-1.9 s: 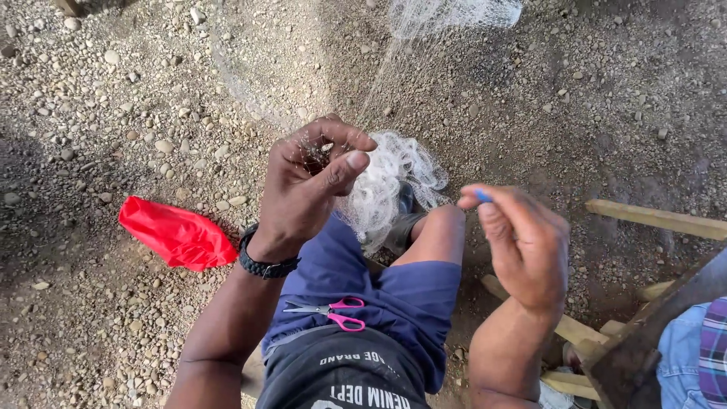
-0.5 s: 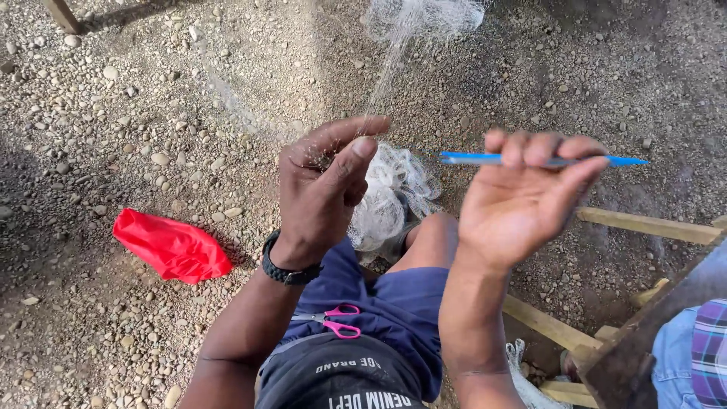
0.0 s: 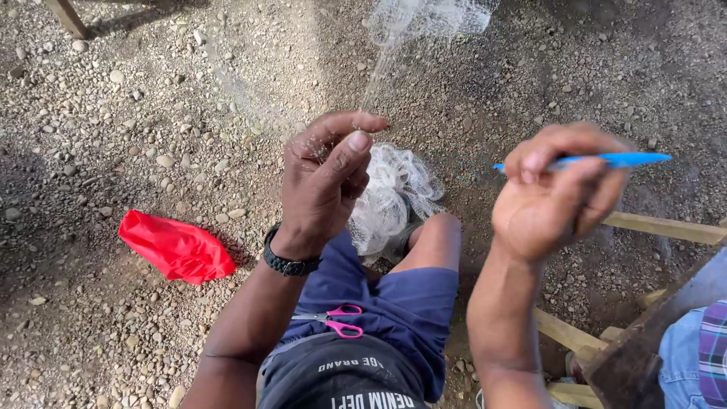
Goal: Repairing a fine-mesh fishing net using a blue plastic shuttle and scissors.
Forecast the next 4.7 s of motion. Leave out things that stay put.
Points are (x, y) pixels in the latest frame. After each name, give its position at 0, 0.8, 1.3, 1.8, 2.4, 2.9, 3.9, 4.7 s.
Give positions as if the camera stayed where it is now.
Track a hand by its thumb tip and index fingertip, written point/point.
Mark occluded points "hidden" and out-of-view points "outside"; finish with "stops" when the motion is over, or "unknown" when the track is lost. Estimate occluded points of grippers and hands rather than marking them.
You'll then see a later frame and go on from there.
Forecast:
blue plastic netting shuttle: (584, 162) (467, 228) (471, 228) (465, 236) (452, 246) (446, 247) (463, 232) (450, 235)
white fine-mesh fishing net: (384, 176) (381, 175) (375, 175) (370, 175) (375, 174) (375, 174) (381, 177) (394, 188)
left hand: (361, 139)/(377, 125) (362, 146)/(383, 146) (351, 146)/(372, 142) (347, 145)/(366, 152) (349, 151)/(365, 157) (350, 148)/(366, 153) (351, 159)/(378, 151) (401, 153)/(403, 147)
right hand: (593, 159)/(561, 152) (439, 210)/(436, 195) (443, 209)/(443, 195) (442, 216)/(439, 203) (439, 223)/(428, 213) (427, 228)/(419, 220) (437, 215)/(427, 203) (425, 226)/(410, 208)

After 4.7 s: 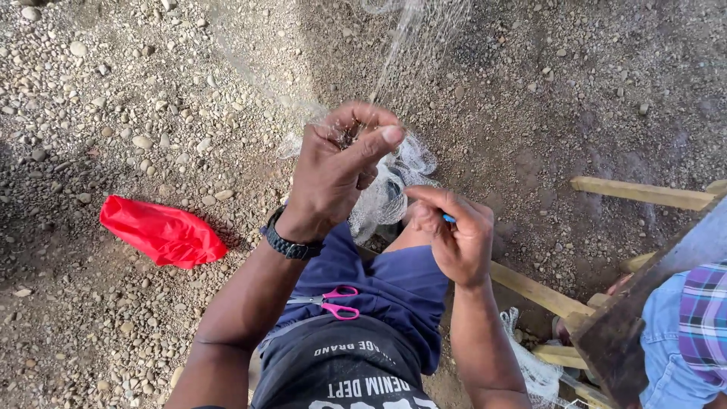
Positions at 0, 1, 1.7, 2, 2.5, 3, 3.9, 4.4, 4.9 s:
blue plastic netting shuttle: (449, 218) (456, 123) (478, 208) (469, 215) (376, 245) (486, 129) (409, 211) (549, 311) (458, 261)
white fine-mesh fishing net: (389, 170) (392, 161) (379, 159) (380, 160) (391, 154) (396, 174) (403, 168) (417, 158) (412, 150)
left hand: (396, 132)/(397, 124) (384, 120)/(406, 130) (370, 134)/(385, 139) (361, 129)/(388, 137) (407, 171)/(408, 145) (384, 142)/(413, 158) (404, 153)/(421, 145) (406, 158)/(423, 150) (409, 160)/(408, 148)
right hand: (422, 210)/(405, 190) (404, 123)/(404, 128) (448, 188)/(438, 181) (455, 204)/(428, 182) (395, 245)/(374, 226) (460, 125)/(455, 118) (380, 252)/(432, 269) (524, 286)/(560, 294) (446, 236)/(436, 225)

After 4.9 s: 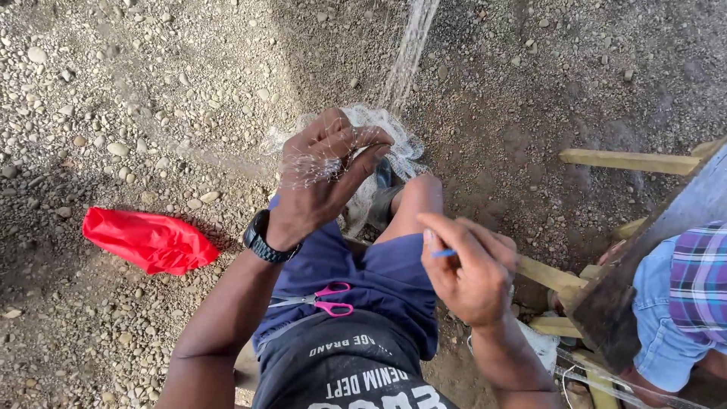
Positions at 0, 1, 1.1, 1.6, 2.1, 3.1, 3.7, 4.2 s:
blue plastic netting shuttle: (445, 253) (443, 178) (427, 141) (404, 142) (372, 325) hidden (421, 169) (467, 143)
white fine-mesh fishing net: (389, 142) (378, 158) (372, 154) (367, 174) (361, 169) (376, 144) (368, 164) (361, 170)
left hand: (386, 153)/(384, 140) (358, 153)/(386, 166) (354, 153)/(382, 172) (348, 155)/(388, 176) (338, 149)/(378, 160) (385, 170)/(372, 143) (342, 144)/(367, 166) (345, 142)/(373, 167)
right hand: (431, 228)/(420, 218) (446, 154)/(443, 163) (449, 124)/(431, 117) (414, 145)/(419, 123) (338, 398)/(347, 369) (422, 259)/(415, 240) (448, 158)/(441, 150) (430, 133)/(428, 132)

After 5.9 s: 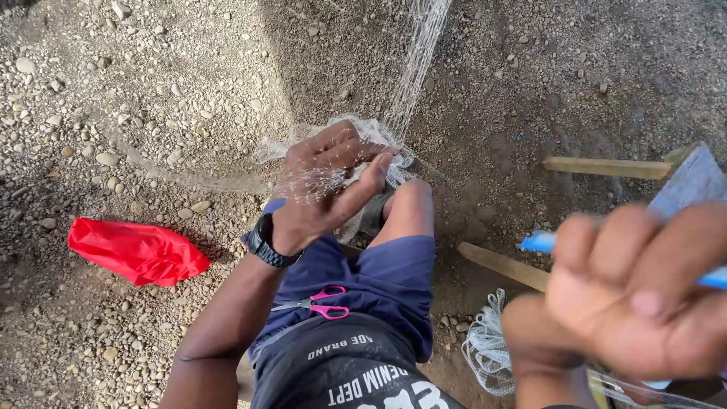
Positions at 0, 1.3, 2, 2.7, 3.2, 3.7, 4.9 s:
blue plastic netting shuttle: (625, 259) (369, 273) (393, 170) (399, 159) (526, 217) (621, 239) (411, 149)
white fine-mesh fishing net: (384, 145) (391, 153) (382, 161) (383, 165) (399, 166) (396, 162) (337, 182)
left hand: (387, 157)/(384, 160) (398, 182)/(407, 137) (366, 143)/(412, 138) (383, 136)/(415, 148) (390, 158)/(423, 136) (385, 157)/(406, 123) (298, 152)/(312, 142)
right hand: (690, 297)/(653, 288) (398, 280)/(346, 270) (400, 181)/(396, 174) (417, 187)/(421, 156) (521, 220)/(520, 204) (642, 255)/(644, 231) (381, 163)/(361, 136)

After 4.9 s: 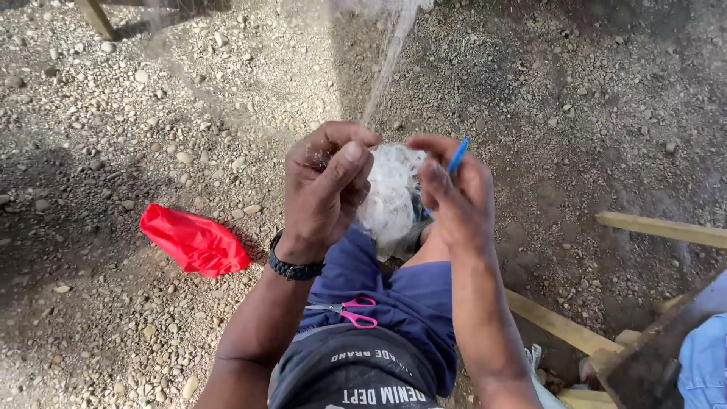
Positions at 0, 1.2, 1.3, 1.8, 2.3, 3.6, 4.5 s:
blue plastic netting shuttle: (457, 159) (464, 128) (463, 129) (532, 257) (471, 246) (443, 167) (558, 238)
white fine-mesh fishing net: (389, 176) (402, 164) (402, 162) (399, 156) (409, 163) (420, 156) (423, 152)
left hand: (360, 145)/(372, 140) (393, 148)/(403, 138) (395, 150)/(404, 138) (383, 151)/(392, 138) (398, 164)/(402, 154) (414, 176)/(419, 172) (438, 187)/(438, 169)
right hand: (428, 166)/(413, 145) (433, 119)/(427, 128) (428, 127)/(418, 130) (556, 254)/(510, 246) (460, 245)/(447, 219) (457, 172)/(463, 151) (541, 243)/(542, 213)

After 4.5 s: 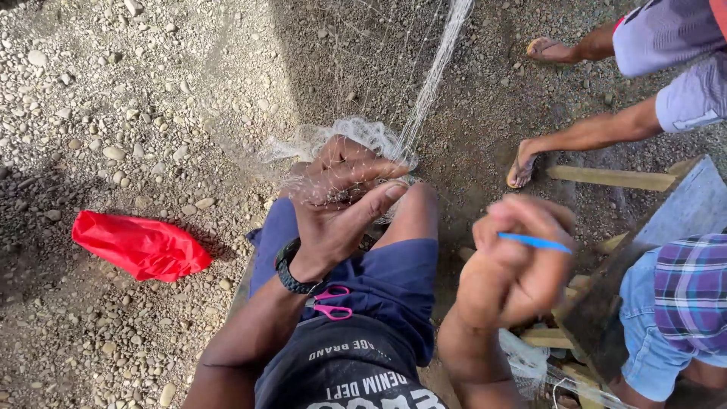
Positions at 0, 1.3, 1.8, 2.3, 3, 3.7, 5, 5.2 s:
blue plastic netting shuttle: (532, 241) (349, 202) (281, 311) (370, 241) (345, 161) (513, 241) (454, 286) (457, 271)
white fine-mesh fishing net: (381, 148) (330, 157) (341, 161) (334, 168) (340, 186) (362, 171) (374, 170) (367, 176)
left hand: (400, 187)/(398, 166) (339, 172)/(311, 137) (321, 148)/(315, 126) (260, 135)/(291, 126) (324, 150)/(342, 136) (348, 171)/(352, 154) (357, 174)/(358, 158) (336, 172)/(356, 163)
right hand: (515, 252)/(511, 211) (354, 213)/(328, 203) (290, 320)/(270, 308) (379, 235)/(355, 223) (358, 172)/(353, 137) (532, 254)/(536, 233) (456, 290)/(445, 277) (458, 279)/(445, 265)

